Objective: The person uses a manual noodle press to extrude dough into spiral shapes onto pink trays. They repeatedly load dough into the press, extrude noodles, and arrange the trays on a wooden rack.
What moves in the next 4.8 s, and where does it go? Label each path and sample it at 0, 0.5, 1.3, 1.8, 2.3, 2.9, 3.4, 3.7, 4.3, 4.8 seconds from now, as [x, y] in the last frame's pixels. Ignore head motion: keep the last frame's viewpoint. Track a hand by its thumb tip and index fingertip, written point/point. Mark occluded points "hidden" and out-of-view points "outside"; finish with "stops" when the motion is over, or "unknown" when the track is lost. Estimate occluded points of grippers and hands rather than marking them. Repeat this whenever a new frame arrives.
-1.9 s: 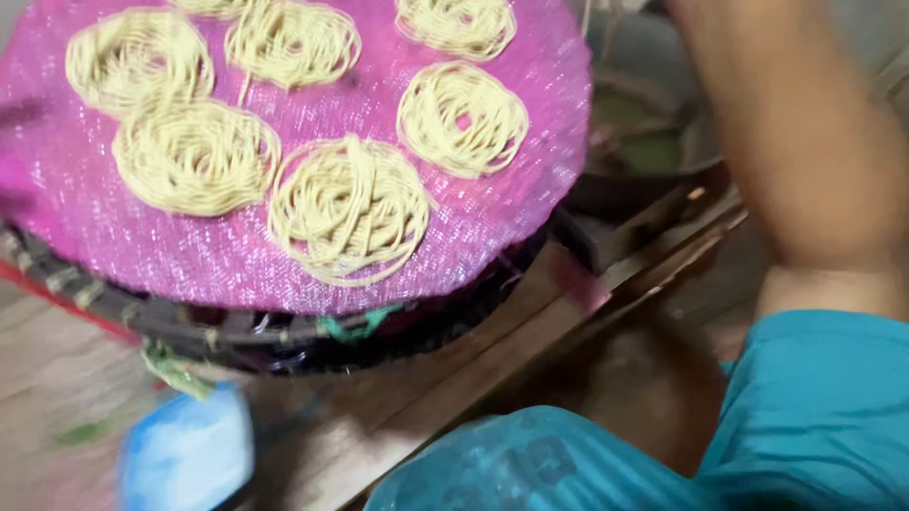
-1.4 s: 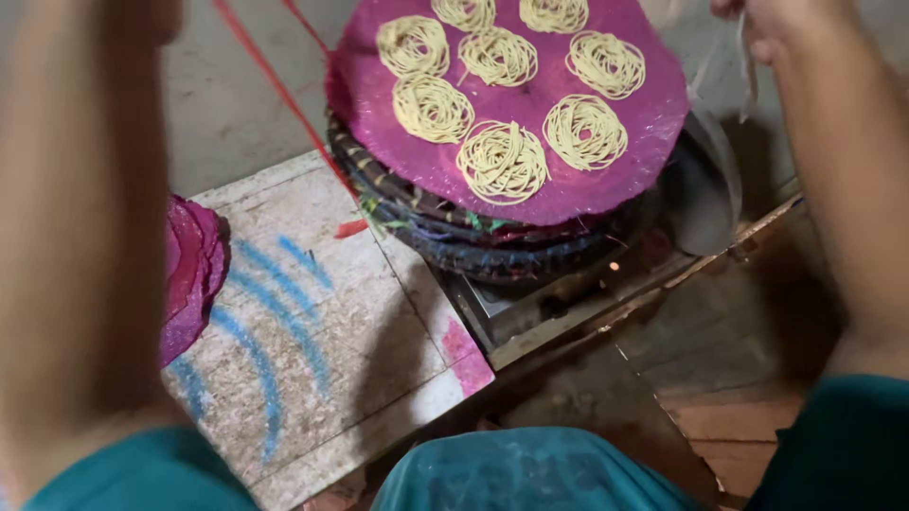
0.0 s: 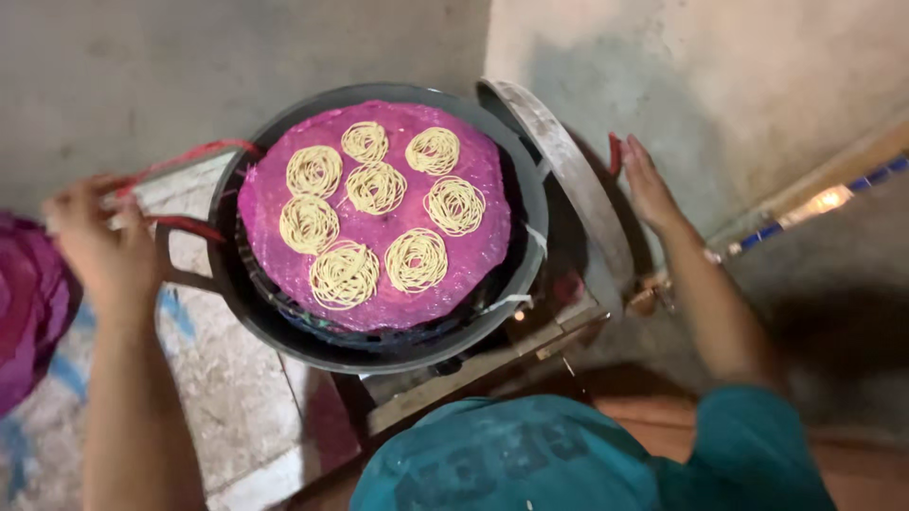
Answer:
large metal pot lid: [571, 192] [571, 192] [537, 173] [515, 161] [479, 185] hidden hidden hidden hidden hidden
wooden noodle press: [28, 306] [28, 306] [28, 306] [28, 306] [28, 306] [28, 306] [28, 306] [28, 306] [148, 321] [206, 349]
left hand: [124, 221]/[121, 202] [228, 398]/[219, 385] [475, 320]/[441, 292] [464, 279]/[432, 259] [402, 326]/[356, 309] outside outside outside outside outside
right hand: [637, 162]/[634, 146] [732, 65]/[723, 83] [498, 63]/[558, 67] [464, 65]/[515, 68] [465, 104]/[448, 60] [163, 438]/[158, 442] [16, 462]/[35, 423] [29, 354]/[32, 296] [158, 367]/[177, 328] [60, 361]/[16, 324]

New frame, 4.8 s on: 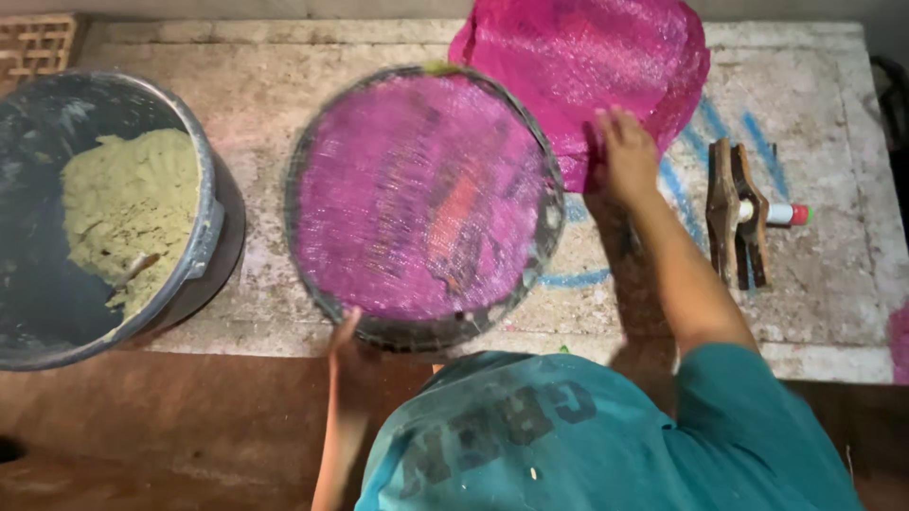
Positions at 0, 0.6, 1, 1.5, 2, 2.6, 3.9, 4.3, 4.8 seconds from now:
wooden noodle press: [741, 213] [741, 213] [741, 213] [741, 213] [741, 213] [741, 213] [741, 213] [767, 211] [610, 209]
round woven tray with purple mesh liner: [423, 206] [449, 259] [455, 269] [448, 290] [412, 299] [442, 271] [468, 253] [487, 257] [438, 259]
stack of pink mesh sheets: [582, 78] [574, 79] [570, 72] [548, 8] [266, 50] [258, 108] [270, 188] stops
single pink mesh sheet: hidden hidden hidden hidden hidden hidden [480, 252] [505, 256] [450, 255]
left hand: [355, 314]/[362, 305] [381, 336]/[384, 322] [397, 346]/[382, 318] [386, 362]/[389, 339] [369, 371]/[371, 350] [396, 354]/[401, 349] [400, 286]/[377, 263] [416, 300]/[383, 268] [350, 297]/[350, 228]
right hand: [606, 170]/[609, 121] [624, 116]/[663, 101] [616, 98]/[634, 103] outside outside [273, 196]/[250, 160] [492, 357]/[486, 304] [718, 252]/[792, 210] [649, 292]/[622, 289]

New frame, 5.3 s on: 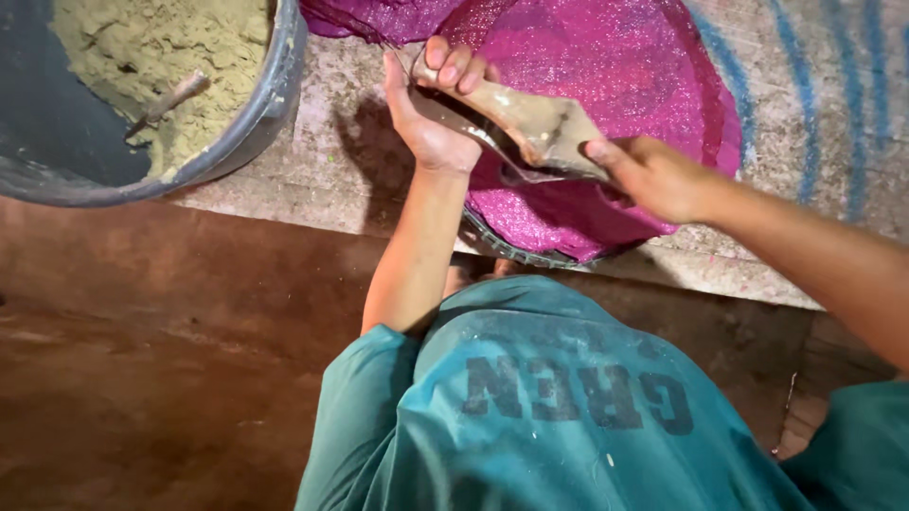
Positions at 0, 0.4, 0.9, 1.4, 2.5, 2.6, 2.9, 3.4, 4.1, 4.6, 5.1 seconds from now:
wooden noodle press: [528, 128] [526, 107] [527, 94] [562, 109] [536, 124] [563, 267] [485, 257] [107, 98] outside outside outside
left hand: [383, 55]/[431, 67] [389, 34]/[425, 50] [383, 11]/[427, 31] [437, 30]/[477, 42] [552, 191]/[561, 105] [549, 208]/[554, 130] [423, 194]/[413, 145] [77, 172]/[140, 154] outside outside outside
right hand: [593, 149]/[623, 202] [589, 119]/[617, 160] [596, 104]/[621, 155] [631, 121]/[651, 172] [669, 200]/[665, 99] [671, 270]/[661, 121] [614, 266]/[587, 249] outside [132, 43]/[141, 23] [208, 175]/[151, 164] [130, 139]/[117, 121]

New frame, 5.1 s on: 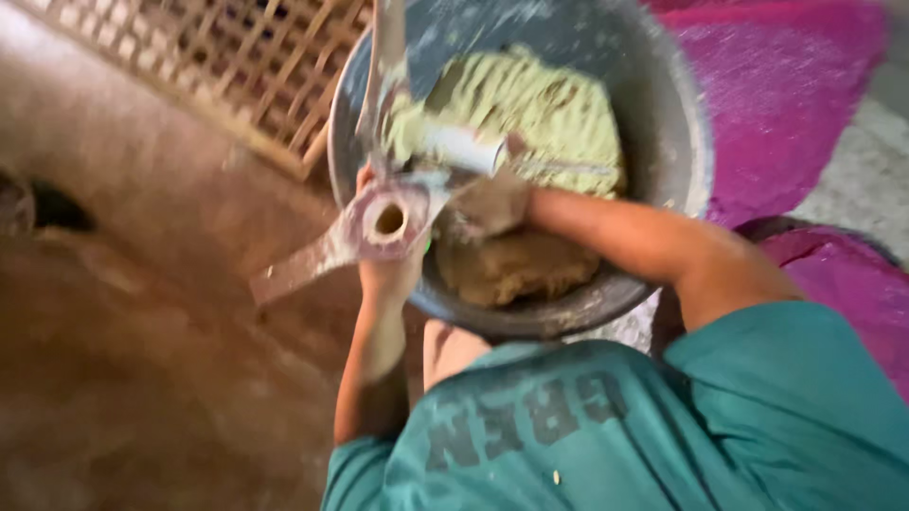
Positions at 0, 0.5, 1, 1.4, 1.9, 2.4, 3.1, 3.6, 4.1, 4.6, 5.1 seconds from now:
wooden noodle press: [391, 192] [405, 209] [403, 199] [402, 199] [454, 224] [506, 228] [505, 206] [498, 174] [490, 116] [645, 233] [814, 417]
thin wooden dough spatula: [568, 168] [568, 168] [550, 178] [535, 284] [639, 358] [731, 321] [724, 281] [551, 181] [567, 206] [530, 203] [500, 200]
left hand: [434, 198]/[411, 175] [444, 227]/[402, 180] [441, 217]/[403, 173] [445, 217]/[393, 166] [484, 238]/[463, 190] [523, 274]/[513, 212] [516, 243]/[510, 151] [508, 192]/[504, 139] [496, 162]/[444, 70] [614, 284]/[632, 260] [748, 413]/[762, 365]
right hand: [457, 226]/[443, 199] [467, 296]/[434, 272] [568, 174]/[565, 159] [556, 258]/[543, 248] [663, 313]/[632, 301] [624, 282]/[619, 272] [652, 277]/[651, 264] [613, 239]/[597, 188] [579, 228]/[572, 183] [839, 222]/[761, 140] outside

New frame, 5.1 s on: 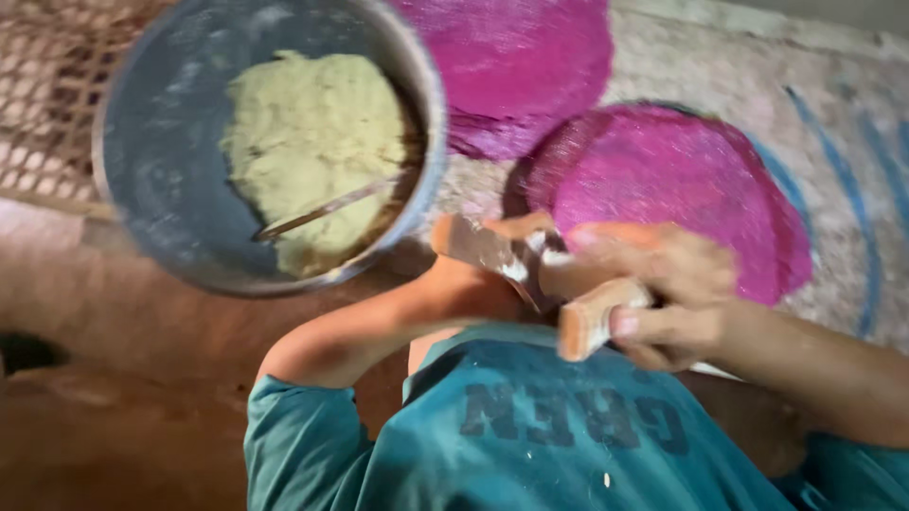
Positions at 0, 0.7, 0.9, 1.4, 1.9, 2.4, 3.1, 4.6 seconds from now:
wooden noodle press: [554, 277] [705, 216] [717, 213] [676, 200] [682, 194] [676, 187] [701, 199] [686, 191]
left hand: [549, 304]/[547, 258] [587, 112]/[683, 49] [632, 114]/[690, 82] [585, 93]/[618, 93] [592, 81]/[622, 87] [591, 71]/[616, 83] [595, 164]/[594, 184] [587, 68]/[634, 91]
right hand: [624, 298]/[621, 302] [785, 267]/[697, 294] [798, 264]/[715, 288] [743, 237]/[700, 282] [748, 230]/[720, 287] [735, 231]/[701, 281] [781, 238]/[721, 284] [739, 220]/[701, 273]

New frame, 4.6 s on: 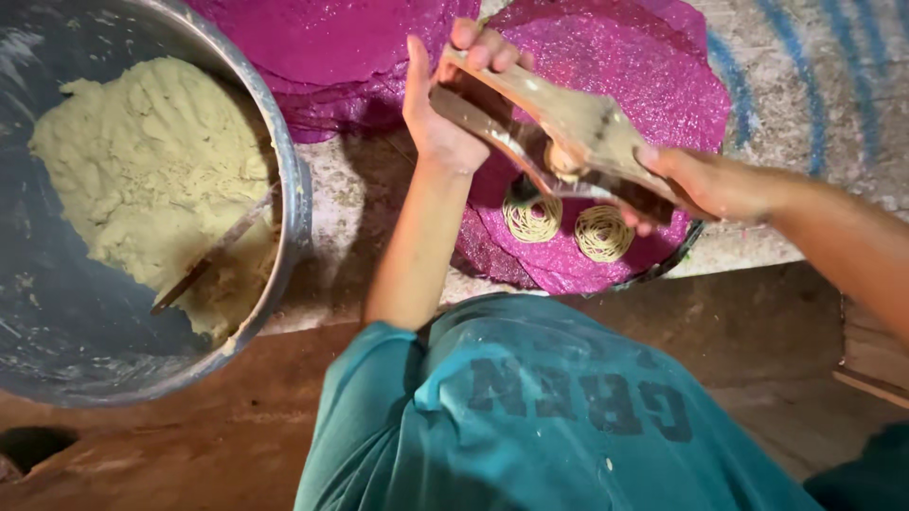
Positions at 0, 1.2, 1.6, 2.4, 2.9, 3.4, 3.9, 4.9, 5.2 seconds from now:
wooden noodle press: [568, 139] [525, 111] [567, 92] [609, 54] [548, 41] [527, 36] [534, 28] outside [449, 86]
left hand: [403, 32]/[462, 47] [363, 22]/[409, 39] [422, 22]/outside [488, 88]/[472, 77] outside outside outside [502, 25]/outside [469, 64]/outside
right hand: [639, 148]/[620, 212] [589, 123]/[597, 175] [637, 105]/[652, 152] [677, 82]/[651, 145] [616, 56]/[626, 107] [594, 45]/[611, 106] [606, 35]/[622, 94] [668, 19]/[654, 47] [582, 160]/[613, 33]

